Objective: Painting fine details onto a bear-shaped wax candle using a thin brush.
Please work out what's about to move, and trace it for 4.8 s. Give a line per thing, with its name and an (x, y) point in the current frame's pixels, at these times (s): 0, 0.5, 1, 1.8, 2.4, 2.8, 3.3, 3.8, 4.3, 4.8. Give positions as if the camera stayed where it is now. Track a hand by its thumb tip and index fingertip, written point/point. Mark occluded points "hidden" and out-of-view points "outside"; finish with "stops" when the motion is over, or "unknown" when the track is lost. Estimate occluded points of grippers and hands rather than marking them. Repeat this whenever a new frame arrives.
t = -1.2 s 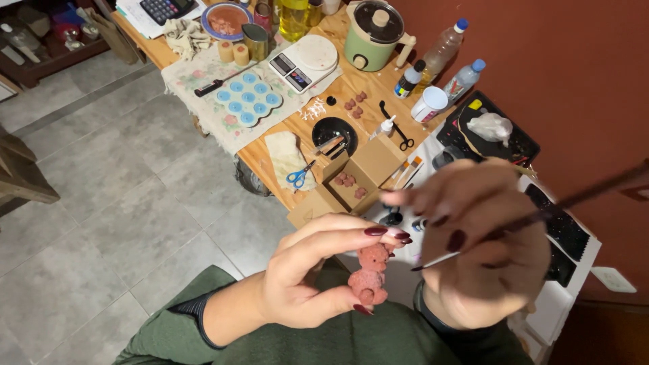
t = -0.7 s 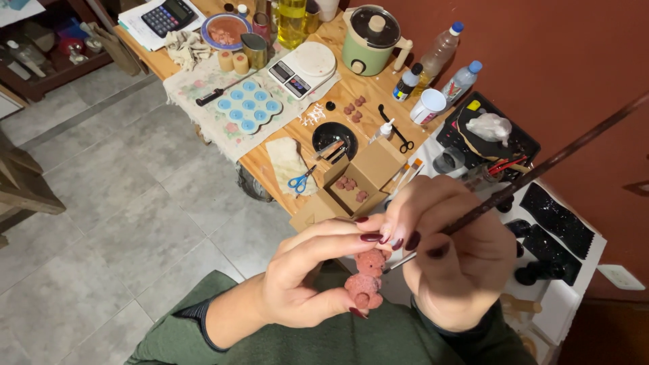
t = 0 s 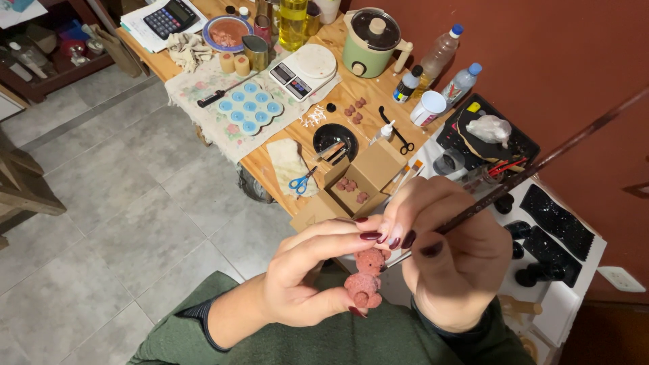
pink bear-shaped wax candle: (365, 279) (365, 280) (366, 281) (366, 281) (366, 283) (367, 283) (367, 283) (367, 284) (369, 304) (363, 292)
thin dark-handled paintbrush: (517, 179) (517, 179) (518, 187) (518, 188) (518, 189) (520, 188) (519, 189) (518, 190) (517, 251) (456, 330)
left hand: (356, 302)/(363, 237) (357, 304)/(362, 239) (358, 305)/(363, 239) (359, 306)/(363, 241) (358, 307)/(363, 243) (359, 307)/(364, 244) (359, 306)/(364, 243) (359, 308)/(364, 246) (373, 311)/(364, 276) (374, 293)/(351, 275)
right hand: (431, 242)/(414, 247) (425, 240)/(410, 247) (426, 249)/(409, 249) (430, 247)/(415, 251) (433, 249)/(416, 253) (432, 247)/(412, 249) (434, 249)/(419, 252) (431, 248)/(414, 254) (476, 302)/(434, 276) (440, 336)/(450, 312)

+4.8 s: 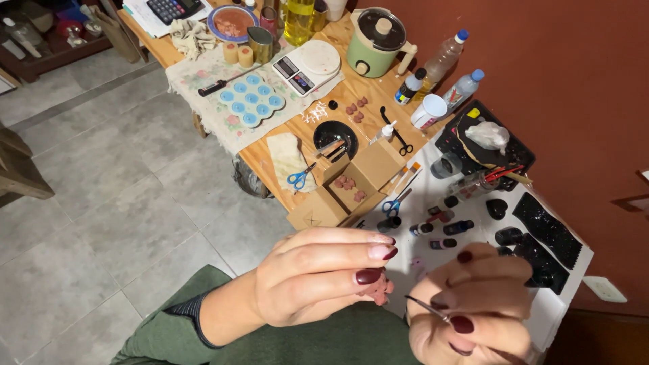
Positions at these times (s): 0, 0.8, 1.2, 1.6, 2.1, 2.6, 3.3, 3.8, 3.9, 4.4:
pink bear-shaped wax candle: (377, 290) (379, 294) (380, 295) (380, 295) (381, 296) (381, 295) (365, 264) (373, 254) (375, 249) (343, 228)
thin dark-handled paintbrush: (469, 333) (448, 330) (447, 330) (447, 333) (447, 331) (448, 332) (499, 312) (442, 279) (444, 282) (488, 280)
left hand: (386, 292)/(369, 272) (386, 296)/(371, 277) (389, 299)/(370, 279) (388, 299)/(372, 279) (389, 298)/(374, 279) (390, 299)/(374, 278) (364, 287)/(352, 231) (379, 267)/(364, 232) (381, 263)/(357, 227) (347, 241)/(334, 208)
right hand: (453, 337)/(461, 315) (431, 327)/(453, 325) (431, 331)/(451, 325) (432, 331)/(452, 326) (432, 328)/(452, 325) (432, 321)/(455, 326) (465, 288)/(485, 278) (374, 279)/(425, 217) (373, 277)/(429, 216) (435, 275)/(481, 238)

